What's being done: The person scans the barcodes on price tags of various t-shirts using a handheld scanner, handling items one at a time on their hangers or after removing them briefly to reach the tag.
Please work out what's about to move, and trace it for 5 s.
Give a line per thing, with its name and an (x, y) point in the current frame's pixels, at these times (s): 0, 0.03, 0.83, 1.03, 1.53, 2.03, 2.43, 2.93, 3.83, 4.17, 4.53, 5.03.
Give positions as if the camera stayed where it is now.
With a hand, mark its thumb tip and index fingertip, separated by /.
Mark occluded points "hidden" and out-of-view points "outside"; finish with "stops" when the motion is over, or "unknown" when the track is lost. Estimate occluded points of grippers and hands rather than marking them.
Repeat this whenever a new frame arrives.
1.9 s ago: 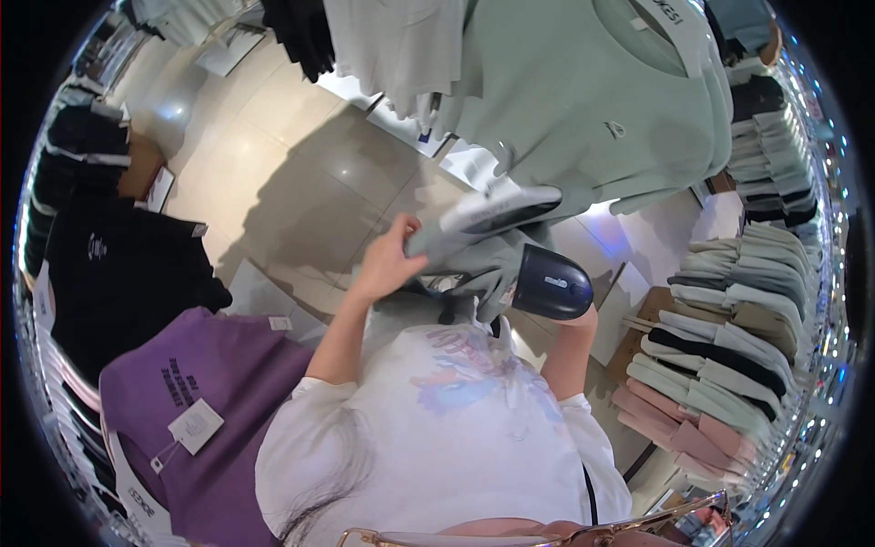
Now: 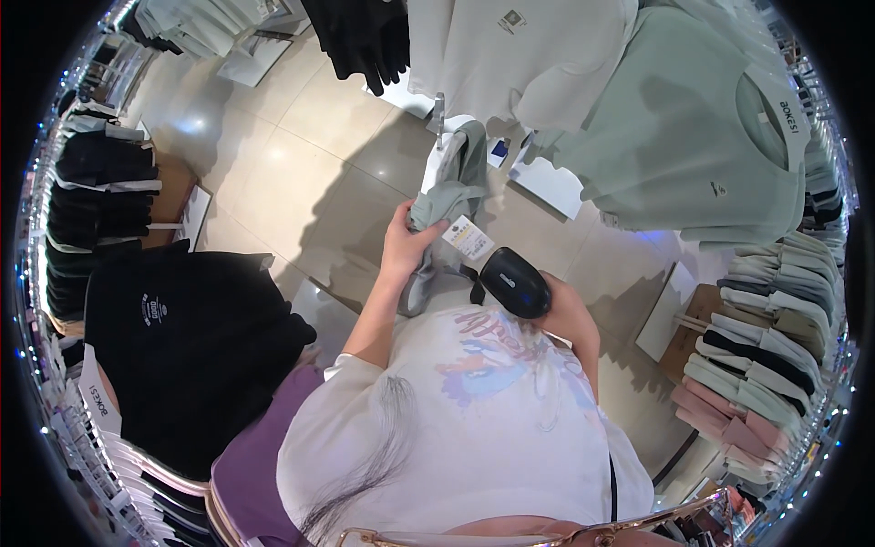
black handheld barcode scanner: (515, 283) (517, 283) (610, 326) (625, 332) (636, 274) (629, 231) (640, 239) (627, 269) (530, 187) (528, 163) (526, 158) (482, 151)
gray-green lettered t-shirt on hanger: (446, 205) (447, 205) (559, 258) (604, 248) (729, 199) (718, 155) (721, 167) (700, 145) stops
off-white logo t-shirt on hanger: (506, 55) (506, 55) (506, 55) (506, 55) (506, 55) (506, 55) (506, 55) (506, 55) (506, 55) (506, 55) (505, 14) (494, 1)
left hand: (443, 222)/(423, 203) (445, 224)/(424, 203) (538, 267)/(542, 242) (593, 237)/(608, 208) (724, 119)/(733, 94) (721, 101)/(730, 78) (724, 96)/(726, 72) (549, 225)/(547, 209) (407, 96)/(406, 86) outside outside outside
right hand: (527, 315)/(528, 282) (527, 315)/(528, 282) (613, 349)/(614, 325) (626, 354)/(629, 331) (639, 297)/(643, 276) (630, 253)/(634, 233) (645, 259)/(646, 236) (636, 288)/(629, 264) (533, 204)/(538, 190) (533, 178)/(537, 164) (530, 170)/(535, 150) (472, 164)/(508, 150)

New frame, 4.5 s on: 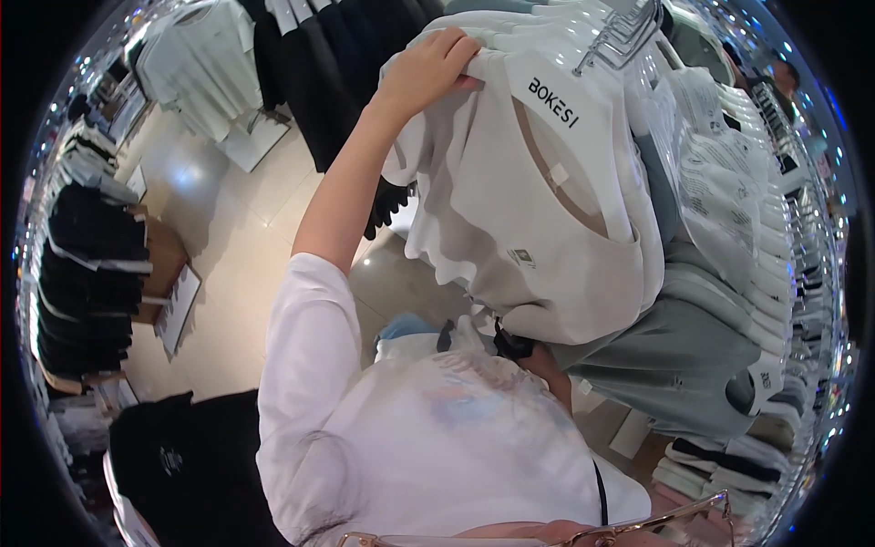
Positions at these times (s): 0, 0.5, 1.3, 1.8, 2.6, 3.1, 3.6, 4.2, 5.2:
black handheld barcode scanner: (513, 342) (472, 342) (439, 386) (372, 414) (421, 438) (354, 382) (336, 360) (394, 368) (445, 341)
off-white logo t-shirt on hanger: (513, 219) (492, 236) (380, 253) (408, 332) (369, 363) (337, 312) (331, 302) (407, 290) (502, 222)
left hand: (472, 74)/(476, 48) (416, 68)/(406, 34) (256, 130)/(253, 107) (353, 391)/(368, 358) (333, 389)/(343, 370) (289, 332)/(313, 324) (292, 300)/(315, 293) (331, 286)/(345, 271) (447, 115)/(452, 78)
right hand: (515, 355)/(522, 332) (461, 357)/(496, 340) (425, 401)/(455, 385) (377, 444)/(380, 401) (417, 463)/(424, 440) (358, 409)/(363, 377) (334, 386)/(346, 354) (390, 387)/(405, 369) (450, 365)/(455, 346)

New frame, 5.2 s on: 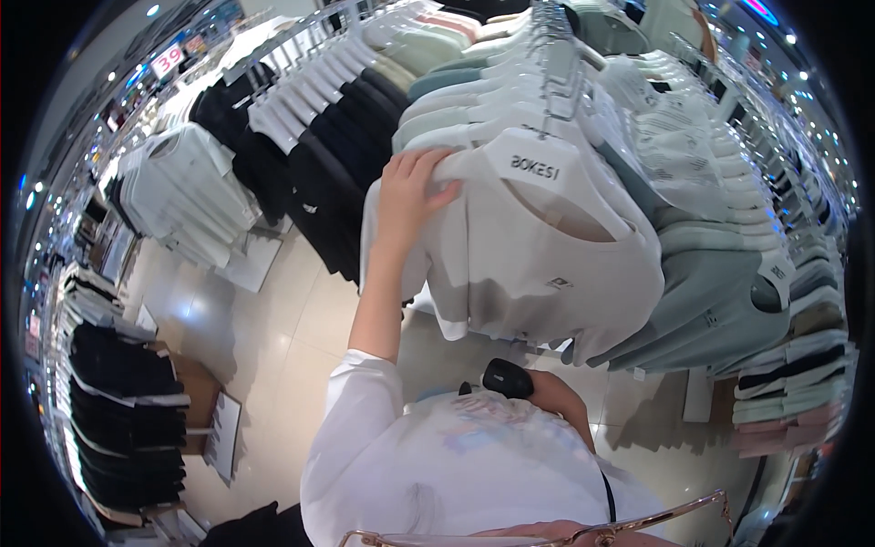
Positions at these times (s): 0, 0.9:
black handheld barcode scanner: (507, 379) (389, 337)
left hand: (456, 187)/(451, 156) (269, 142)/(256, 123)
right hand: (519, 396)/(517, 380) (398, 357)/(402, 337)

